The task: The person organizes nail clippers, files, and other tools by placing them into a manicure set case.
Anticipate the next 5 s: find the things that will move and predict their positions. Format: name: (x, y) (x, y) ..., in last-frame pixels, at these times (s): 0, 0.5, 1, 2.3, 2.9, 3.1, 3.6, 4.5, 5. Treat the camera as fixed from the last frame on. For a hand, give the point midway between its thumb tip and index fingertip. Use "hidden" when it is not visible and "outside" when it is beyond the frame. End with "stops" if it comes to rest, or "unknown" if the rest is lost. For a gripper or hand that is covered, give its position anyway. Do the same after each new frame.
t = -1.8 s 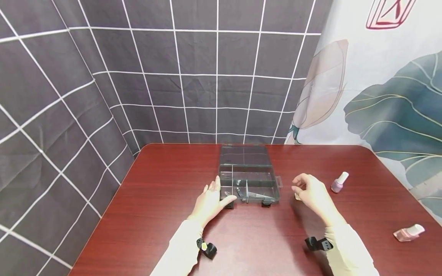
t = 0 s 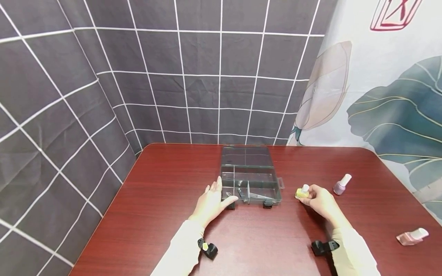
yellow nail polish bottle: (303, 192) (301, 191) (298, 186) (256, 168) (246, 172) stops
right hand: (309, 200) (307, 199) (305, 190) (263, 171) (252, 174) (252, 175) (256, 174) (272, 173) (286, 176)

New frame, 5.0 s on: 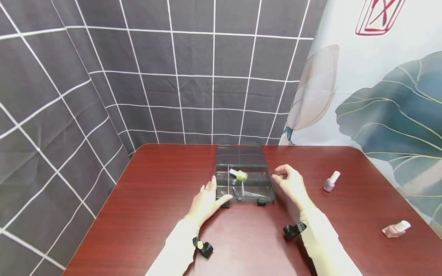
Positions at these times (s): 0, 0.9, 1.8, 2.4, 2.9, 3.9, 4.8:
purple nail polish bottle: (331, 182) (331, 182) (332, 181) (331, 181) (328, 180) (321, 176) (295, 165)
right hand: (279, 174) (304, 180) (334, 187) (336, 185) (331, 184) (323, 178) (298, 171)

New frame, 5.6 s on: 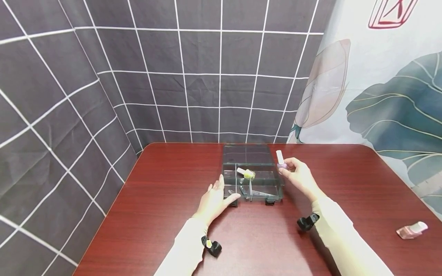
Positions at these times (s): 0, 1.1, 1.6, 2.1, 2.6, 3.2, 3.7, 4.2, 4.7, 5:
purple nail polish bottle: (281, 162) (260, 169) (257, 176) stops
right hand: (285, 168) (267, 174) (268, 173) (280, 174) (300, 179) (316, 186) (339, 195) (363, 205) (411, 214) (436, 227)

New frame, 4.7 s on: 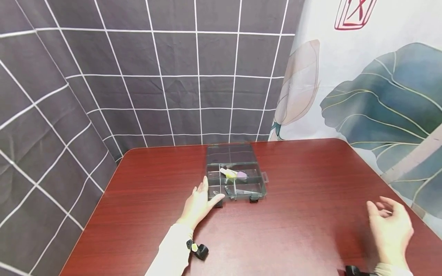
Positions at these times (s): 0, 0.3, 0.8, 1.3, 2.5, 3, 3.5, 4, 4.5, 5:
pink nail polish bottle: (381, 216) (381, 216) (380, 215) (383, 213) (350, 191) (319, 181) (298, 176) (279, 172) (263, 167) (255, 167)
right hand: (380, 200) (402, 210) (392, 211) (384, 214) (346, 192) (318, 182) (299, 179) (281, 175) (265, 170) (256, 170)

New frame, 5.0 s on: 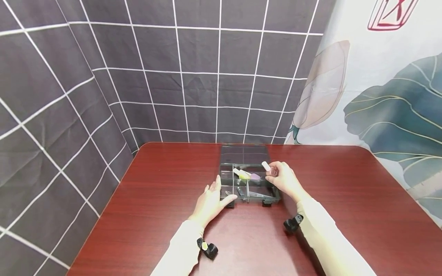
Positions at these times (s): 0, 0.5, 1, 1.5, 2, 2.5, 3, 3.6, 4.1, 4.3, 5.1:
pink nail polish bottle: (270, 169) (263, 175) stops
left hand: (229, 187) (230, 186) (228, 183) (223, 167) (225, 159) (223, 155) (225, 144) (226, 147) (235, 170) (235, 178) (235, 193)
right hand: (272, 173) (271, 172) (279, 168) (281, 165) (276, 162) (276, 157) (280, 145) (282, 151) (277, 174) (278, 181) (277, 197)

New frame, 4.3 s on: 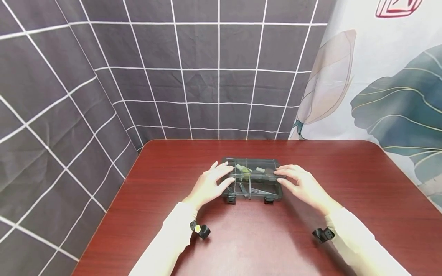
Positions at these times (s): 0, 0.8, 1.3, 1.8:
left hand: (236, 175) (236, 190) stops
right hand: (280, 178) (279, 194) (281, 195) (276, 196)

